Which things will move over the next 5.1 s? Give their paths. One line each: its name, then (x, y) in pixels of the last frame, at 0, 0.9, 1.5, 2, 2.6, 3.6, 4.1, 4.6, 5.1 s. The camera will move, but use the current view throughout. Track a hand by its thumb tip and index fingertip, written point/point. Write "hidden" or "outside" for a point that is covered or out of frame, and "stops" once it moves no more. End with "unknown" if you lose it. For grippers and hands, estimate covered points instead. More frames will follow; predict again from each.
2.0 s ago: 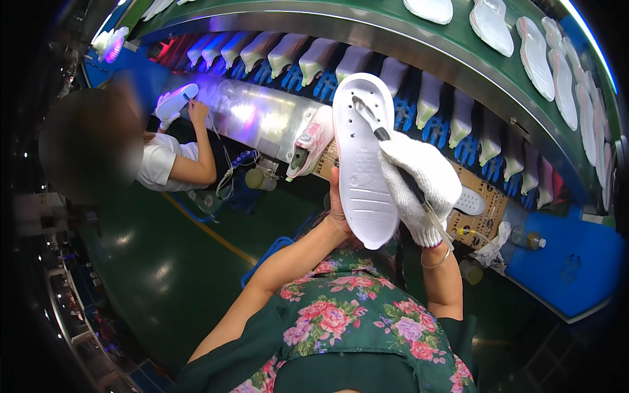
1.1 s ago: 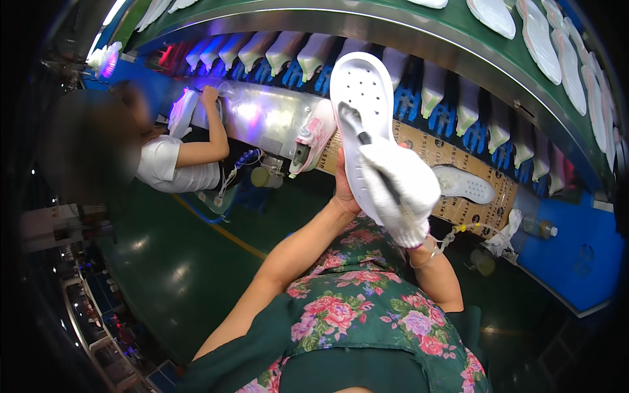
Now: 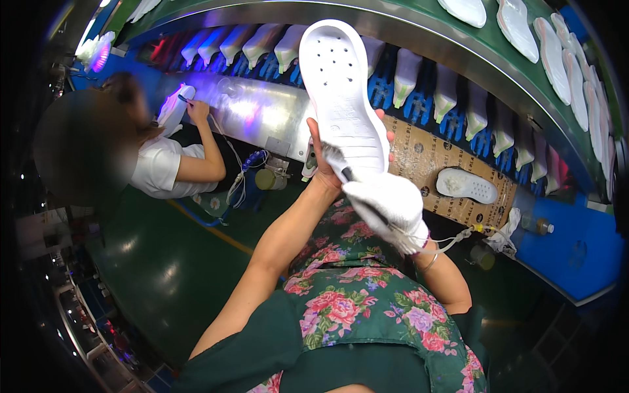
black-handled glue brush: (351, 179) (352, 181) (326, 199) (390, 128) (400, 162) (387, 174) (403, 154) (348, 154) (368, 128)
white shoe sole: (343, 106) (370, 107) (371, 114) (352, 129) (286, 10) outside stops
white shoe sole: hidden hidden hidden hidden outside outside (241, 64) (331, 185) (342, 161)
left hand: (299, 119)/(369, 105) (298, 103)/(376, 110) (309, 96)/(383, 106) (320, 117)/(363, 122) (232, 19)/outside outside (180, 83)/(175, 70) (322, 145)/(350, 153) (305, 135)/(378, 150)
right hand: (355, 199)/(347, 189) (356, 197)/(355, 184) (335, 214)/(332, 202) (393, 139)/(393, 128) (407, 168)/(411, 155) (392, 174)/(394, 167) (411, 158)/(413, 148) (355, 164)/(358, 151) (370, 147)/(374, 132)

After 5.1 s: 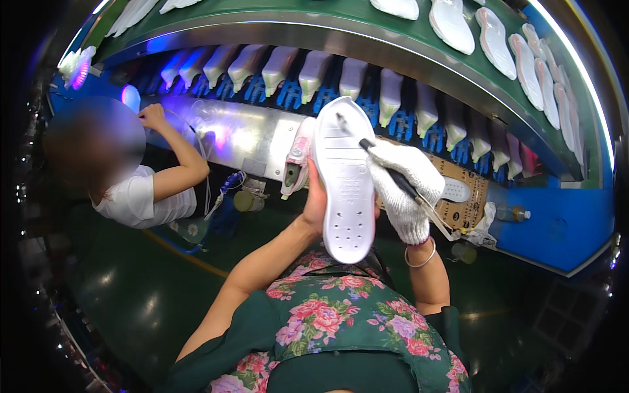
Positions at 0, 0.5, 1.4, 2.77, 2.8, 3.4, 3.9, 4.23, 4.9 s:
black-handled glue brush: (371, 148) (368, 153) (318, 206) (313, 205) (317, 197) (366, 161) (351, 173) (362, 144) (335, 154)
white shoe sole: (346, 181) (339, 178) (296, 133) (349, 161) (350, 157) (333, 161) (331, 154) (341, 155) (342, 143)
left hand: (300, 158)/(372, 166) (297, 158)/(362, 158) (253, 131)/(329, 130) (363, 133)/(360, 150) (364, 133)/(361, 150) (327, 150)/(353, 148) (299, 162)/(348, 142) (307, 159)/(357, 149) (313, 155)/(365, 154)
right hand: (373, 166)/(379, 152) (371, 170)/(373, 156) (326, 224)/(319, 213) (325, 218)/(316, 211) (326, 214)/(318, 207) (373, 168)/(371, 158) (357, 190)/(357, 176) (366, 173)/(364, 151) (335, 173)/(342, 157)

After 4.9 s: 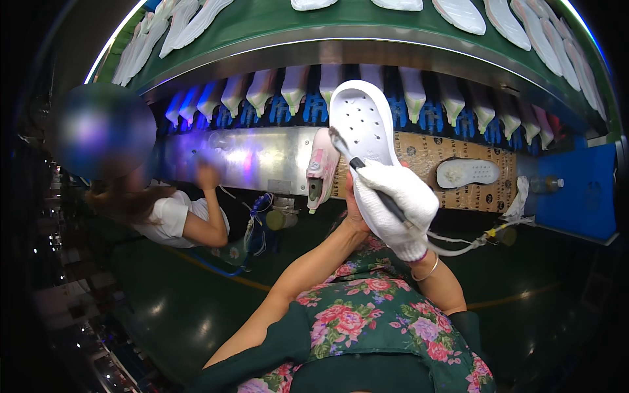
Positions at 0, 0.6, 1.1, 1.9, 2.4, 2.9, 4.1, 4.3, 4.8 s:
black-handled glue brush: (361, 168) (353, 174) (353, 186) (338, 210) (339, 217) (339, 201) (395, 191) (394, 188) (380, 185)
white shoe sole: (368, 152) (351, 141) (332, 136) (348, 126) (381, 139) (369, 126) (273, 126) (224, 81) (204, 12)
left hand: (342, 167)/(394, 156) (315, 155)/(374, 138) (297, 146)/(359, 127) (294, 124)/(366, 122) (325, 119)/(384, 131) (318, 111)/(378, 121) (241, 137)/(307, 118) (195, 88)/(267, 51) (246, 37)/(217, 35)
right hand: (364, 187)/(367, 170) (360, 196)/(357, 185) (357, 200)/(357, 187) (346, 228)/(338, 220) (346, 236)/(335, 227) (348, 215)/(347, 203) (405, 194)/(404, 185) (400, 190)/(401, 180) (386, 186)/(387, 177)

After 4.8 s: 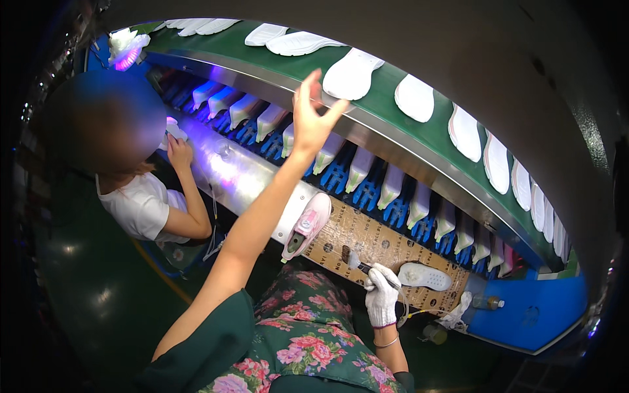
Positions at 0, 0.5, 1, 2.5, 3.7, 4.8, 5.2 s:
black-handled glue brush: (368, 269) (367, 271) (369, 261) (370, 250) (319, 275) (315, 280) (338, 277)
white shoe sole: (304, 43) (298, 43) (245, 101) (346, 263) (318, 215) (356, 245) (347, 235)
left hand: (346, 101)/(316, 74) (318, 51)/(296, 33) (191, 122)/(184, 112) (313, 230)/(365, 245) (277, 191)/(339, 218) (360, 212)/(370, 232) (342, 197)/(359, 218)
right hand: (372, 272)/(375, 265) (373, 273)/(375, 267) (376, 264)/(378, 257) (371, 262)/(376, 253) (320, 291)/(316, 283) (317, 296)/(314, 291) (342, 285)/(344, 276)

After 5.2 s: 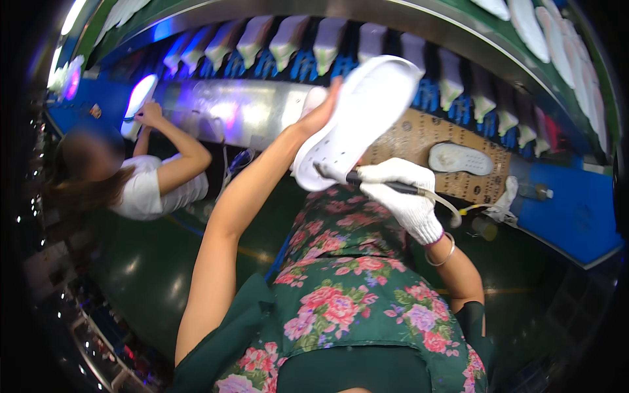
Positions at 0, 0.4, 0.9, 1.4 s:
black-handled glue brush: (358, 178) (378, 150) (391, 159) (401, 107)
white shoe sole: (358, 122) (350, 140) (365, 137) (387, 145)
left hand: (338, 79)/(372, 102) (354, 140)/(365, 135) (311, 146)/(368, 129) (346, 146)/(394, 138)
right hand: (367, 188)/(365, 174) (382, 161)/(383, 151) (395, 182)/(398, 166) (398, 144)/(400, 124)

